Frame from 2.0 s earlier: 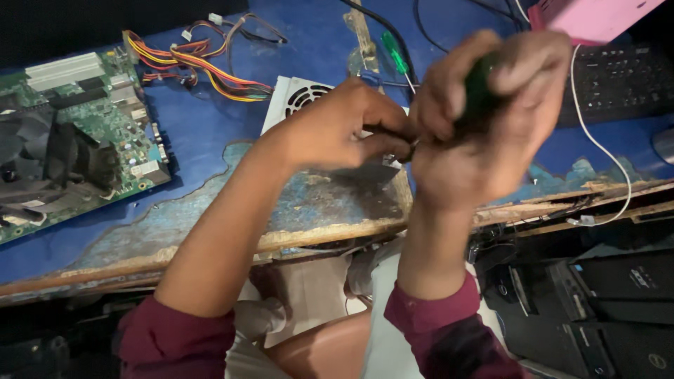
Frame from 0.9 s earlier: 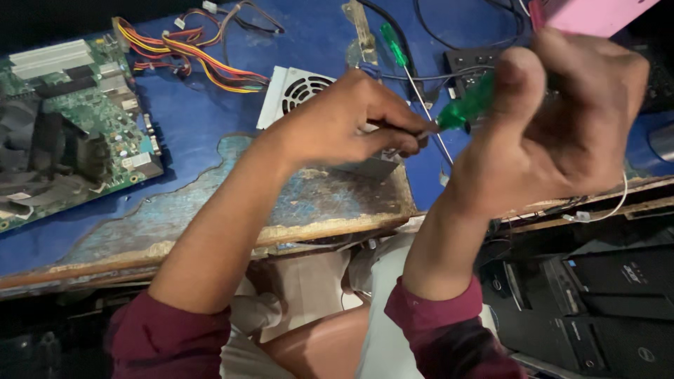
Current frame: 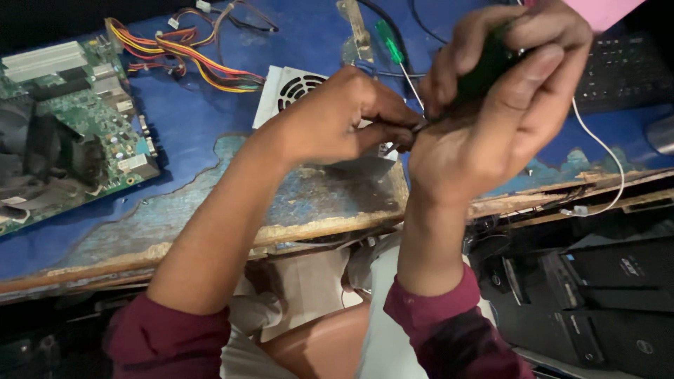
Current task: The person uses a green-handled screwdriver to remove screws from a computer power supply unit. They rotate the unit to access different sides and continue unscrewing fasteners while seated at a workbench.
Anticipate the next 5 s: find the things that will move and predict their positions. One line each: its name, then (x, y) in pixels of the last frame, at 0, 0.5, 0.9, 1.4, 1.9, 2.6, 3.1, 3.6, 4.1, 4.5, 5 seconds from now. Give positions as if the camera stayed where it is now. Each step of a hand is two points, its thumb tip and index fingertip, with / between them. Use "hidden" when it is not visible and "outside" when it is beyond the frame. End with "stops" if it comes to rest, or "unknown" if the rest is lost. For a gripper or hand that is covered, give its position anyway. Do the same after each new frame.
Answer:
screwdriver with thick green handle: (470, 86) (466, 90) (506, 167) (447, 102) (458, 106) (450, 110) (444, 89) (456, 98) (483, 115) (633, 154) (576, 120)
left hand: (401, 140)/(419, 127) (405, 140)/(415, 133) (401, 161)/(416, 142) (409, 147)/(413, 128) (413, 154)/(419, 139) (418, 151)/(405, 128) (416, 158)/(397, 129) (386, 169)/(408, 131) (374, 164)/(390, 146) (379, 162)/(383, 154) (397, 183)/(404, 179)
right hand: (514, 92)/(508, 67) (556, 68)/(510, 55) (596, 142)/(518, 110) (467, 37)/(515, 32) (531, 49)/(532, 21) (463, 76)/(539, 28) (437, 89)/(521, 27) (488, 85)/(515, 34) (475, 120)/(556, 71) outside/(667, 149) (602, 111)/(632, 113)

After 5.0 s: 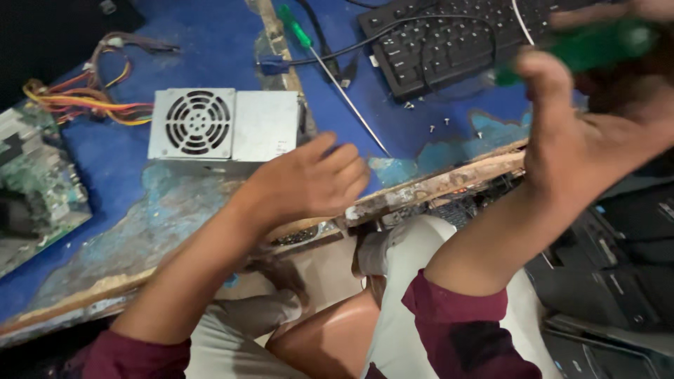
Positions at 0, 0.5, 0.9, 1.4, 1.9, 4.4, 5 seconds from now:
screwdriver with thick green handle: (511, 74) (444, 72) (442, 73) (418, 94) (375, 121) (394, 118) (394, 118)
left hand: (340, 179)/(346, 175) (352, 179)/(352, 174) (357, 175)/(383, 140) (146, 70)/(157, 62) (20, 90)/(34, 111) unknown
right hand: (537, 57)/(577, 52) (442, 80)/(479, 67) (446, 81)/(471, 68) (423, 107)/(428, 82) (368, 185)/(354, 170) (127, 253)/(118, 231) (296, 212)/(296, 103)

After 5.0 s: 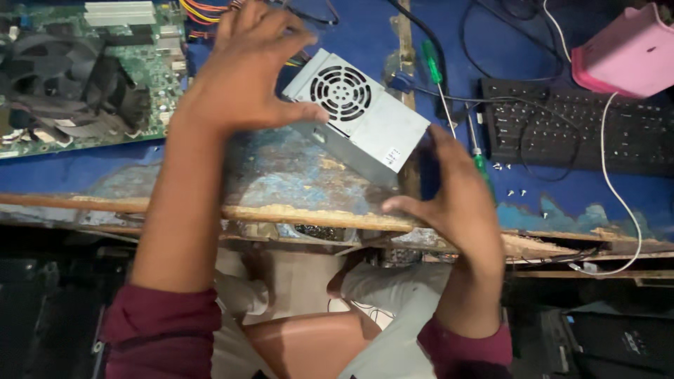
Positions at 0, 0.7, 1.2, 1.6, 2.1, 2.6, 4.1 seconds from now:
grey metal power supply casing with fan grille: (356, 116) (358, 115) (359, 113) (368, 108) (362, 109) (362, 109) (367, 117)
left hand: (318, 122)/(311, 47) (311, 135)/(323, 55) (311, 130)/(319, 44) (298, 111)/(311, 57) (301, 77)/(308, 51) (304, 72)/(313, 43) (311, 73)/(298, 72)
right hand: (382, 205)/(434, 117) (378, 180)/(446, 109) (378, 165)/(450, 107) (389, 163)/(462, 99) (424, 145)/(446, 101) (425, 140)/(443, 132) (431, 134)/(430, 158)

